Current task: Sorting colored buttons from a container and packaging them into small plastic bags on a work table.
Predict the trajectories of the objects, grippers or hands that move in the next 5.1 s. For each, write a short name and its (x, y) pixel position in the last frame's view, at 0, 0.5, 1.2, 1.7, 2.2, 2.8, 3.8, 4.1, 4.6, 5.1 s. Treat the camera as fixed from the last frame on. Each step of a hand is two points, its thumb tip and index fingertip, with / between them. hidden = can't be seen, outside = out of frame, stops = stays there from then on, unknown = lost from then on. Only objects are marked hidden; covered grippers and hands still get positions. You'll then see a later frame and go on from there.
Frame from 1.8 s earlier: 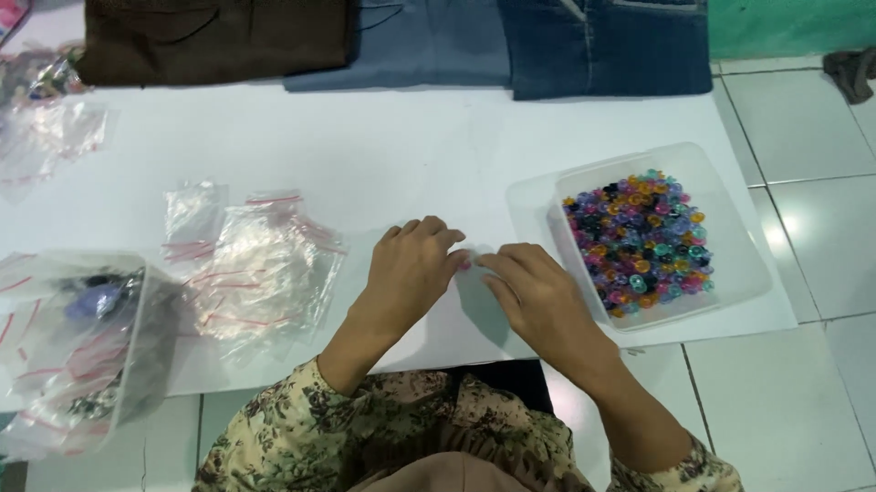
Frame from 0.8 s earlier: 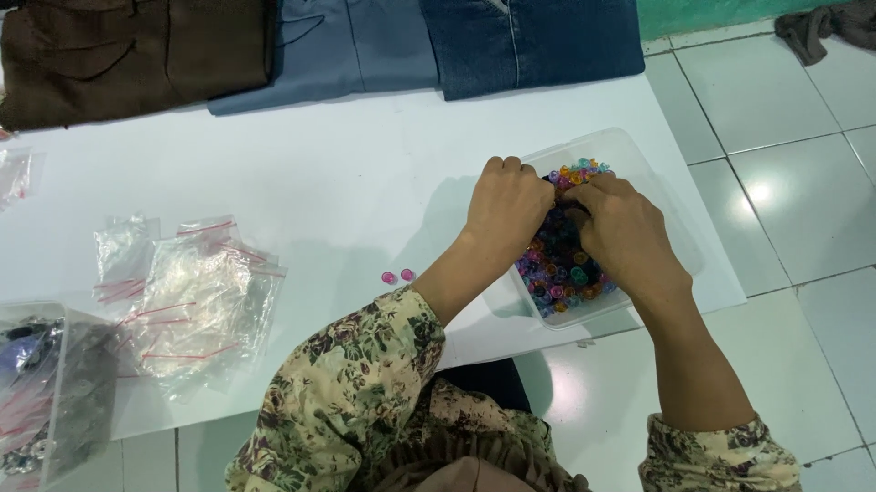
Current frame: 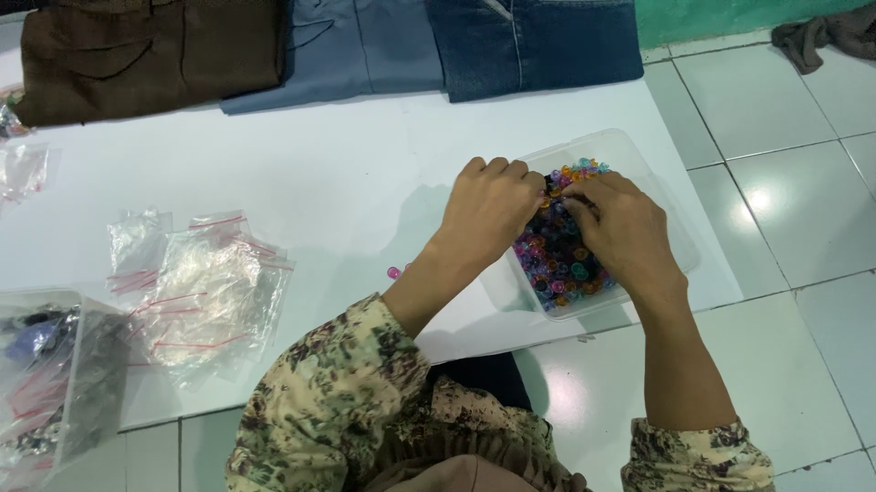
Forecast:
pink button: hidden (403, 270) hidden hidden hidden hidden hidden hidden (402, 301) (402, 301)
pink button: hidden (502, 248) (414, 290) stops
left hand: (530, 196)/(526, 193) (402, 270)/(399, 267) (399, 302)/(395, 288) (504, 212)/(501, 234) (506, 227)/(514, 223) (465, 256)/(456, 250) (417, 315)/(403, 308) (482, 267)/(481, 259) (513, 238)/(524, 236) (518, 227)/(528, 222)
right hand: (570, 202)/(567, 193) (499, 260)/(493, 241) (421, 302)/(413, 286) (555, 234)/(544, 224) (540, 234)/(540, 223) (541, 209)/(536, 197) (439, 339)/(429, 318) (546, 262)/(542, 248) (554, 257)/(550, 253) (556, 240)/(553, 236)

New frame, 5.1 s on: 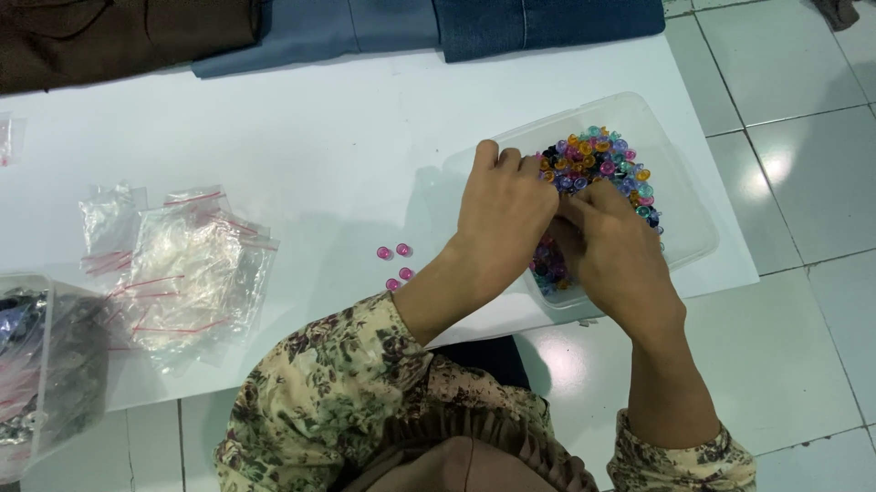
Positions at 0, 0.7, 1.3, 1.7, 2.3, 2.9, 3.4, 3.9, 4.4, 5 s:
pink button: hidden (439, 266) (389, 227) stops
pink button: hidden hidden hidden hidden hidden hidden (372, 203) hidden hidden (356, 214)
pink button: hidden hidden hidden hidden hidden hidden (387, 243) hidden hidden (383, 215)
left hand: (517, 207)/(528, 202) (363, 245)/(356, 234) (374, 235)/(367, 220) (461, 224)/(464, 210) (510, 207)/(520, 205) (514, 180)/(520, 186) (367, 210)/(367, 201) (365, 211)/(365, 202) (184, 298)/(181, 286) (128, 338)/(126, 326)
right hand: (558, 222)/(555, 217) (438, 275)/(421, 267) (392, 233)/(386, 223) (517, 235)/(514, 223) (544, 243)/(544, 238) (542, 237)/(546, 221) (388, 248)/(382, 233) (382, 216)/(382, 203) (233, 258)/(236, 243) (148, 283)/(154, 276)

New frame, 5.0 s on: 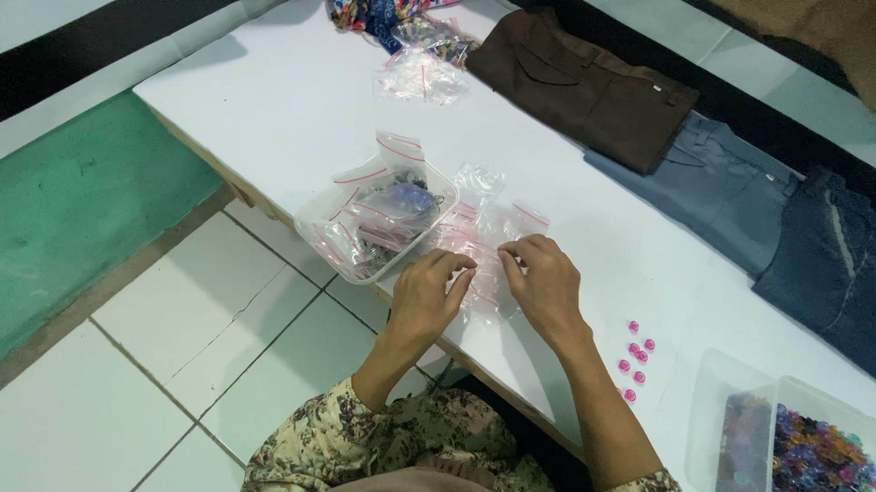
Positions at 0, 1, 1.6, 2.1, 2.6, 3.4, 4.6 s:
small clear zip bag: (490, 262) (666, 301) (668, 308) (646, 287) (643, 291) (647, 302) (648, 315)
left hand: (472, 272)/(473, 263) (647, 296)/(651, 293) (658, 343)/(680, 290) (658, 314)/(668, 272) (655, 318)/(662, 275) (655, 330)/(667, 288) (657, 341)/(670, 300)
right hand: (503, 252)/(503, 249) (690, 317)/(693, 307) (671, 329)/(663, 330) (687, 324)/(687, 317) (631, 329)/(632, 323) (686, 325)/(690, 317) (692, 332)/(702, 322)

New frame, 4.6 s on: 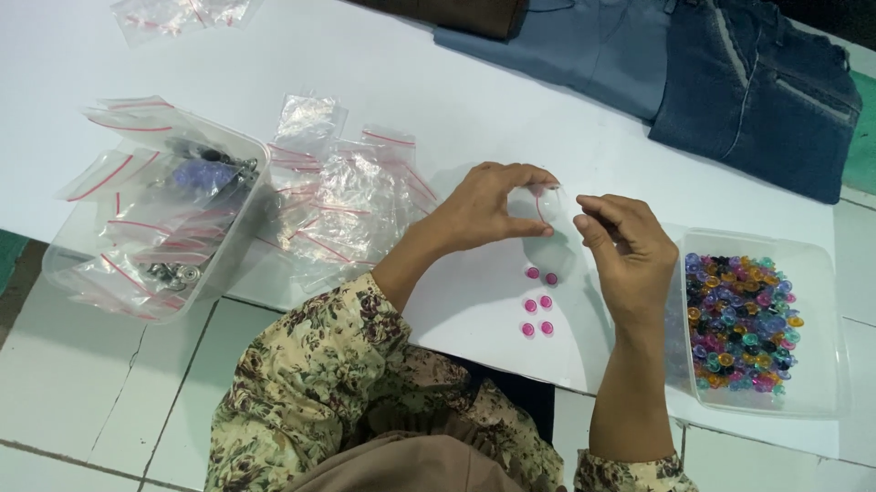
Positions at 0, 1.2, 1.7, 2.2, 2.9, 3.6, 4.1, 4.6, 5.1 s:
small clear zip bag: (535, 206) (545, 230) (547, 231) (544, 230) (543, 232) (540, 232) (545, 232) (542, 226) (584, 207)
pink button: (552, 279) (568, 237) hidden hidden hidden hidden hidden hidden hidden
left hand: (550, 232)/(554, 180) (556, 265)/(564, 214) (556, 263)/(567, 212) (551, 263)/(564, 215) (549, 265)/(563, 218) (547, 265)/(564, 218) (554, 257)/(570, 219) (554, 192)/(598, 207) (564, 239)/(570, 220)
right hand: (579, 213)/(586, 197) (566, 243)/(572, 224) (559, 298)/(563, 276) (536, 306)/(533, 291) (579, 286)/(581, 263) (545, 329)/(540, 308) (592, 236)/(596, 219) (535, 262)/(545, 242) (561, 246)/(574, 231)

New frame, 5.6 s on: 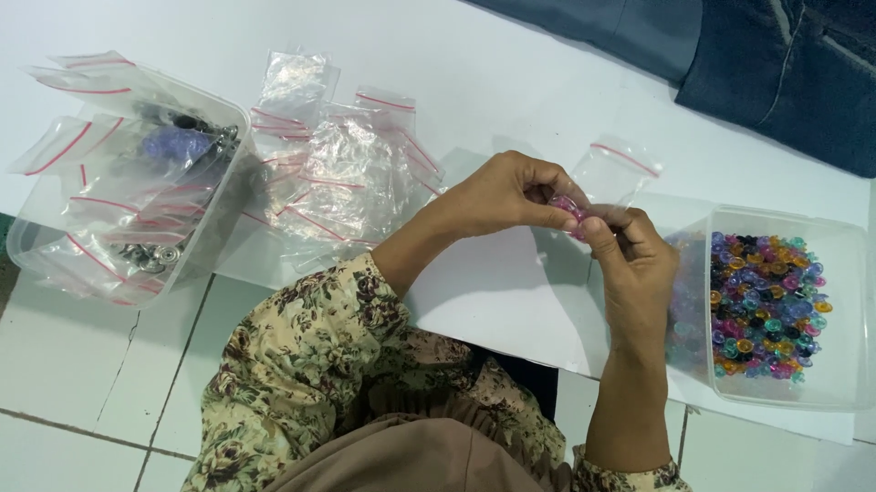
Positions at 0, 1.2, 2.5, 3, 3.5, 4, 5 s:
small clear zip bag: (606, 183) (601, 211) (589, 214) (581, 220) (591, 222) (577, 229) (576, 223)
left hand: (580, 232)/(587, 206) (571, 219)/(565, 224) (586, 213)/(575, 214) (583, 220)/(571, 221) (583, 208)/(577, 206) (582, 215)/(578, 211) (573, 225)/(566, 218)
right hand: (586, 215)/(585, 220) (607, 211)/(592, 220) (572, 221)/(580, 215) (614, 213)/(616, 207) (624, 214)/(620, 214) (567, 220)/(578, 215) (528, 239)/(536, 243)

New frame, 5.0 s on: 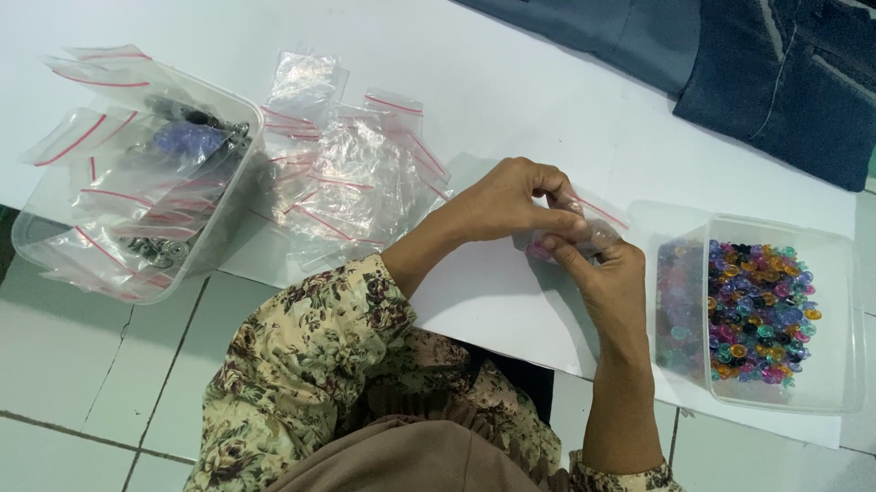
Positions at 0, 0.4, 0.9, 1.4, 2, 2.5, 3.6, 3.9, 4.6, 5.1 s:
small clear zip bag: (582, 225) (580, 221) (579, 223) (568, 217) (560, 207) (558, 216) (549, 220) (545, 214) (240, 190) (145, 173)
left hand: (579, 228)/(571, 221) (583, 221)/(569, 213) (582, 226)/(571, 220) (590, 216)/(586, 212) (572, 171)/(573, 175) (571, 179)/(568, 183) (575, 187)/(569, 192) (576, 180)/(573, 177) (228, 188)/(216, 173) (126, 259)/(120, 222)
right hand: (535, 240)/(542, 245) (576, 222)/(578, 215) (604, 218)/(606, 229) (555, 232)/(564, 236) (583, 218)/(575, 221) (571, 228)/(564, 231) (565, 227)/(559, 225) (560, 224)/(556, 225) (282, 191)/(287, 171) (215, 162)/(170, 160)

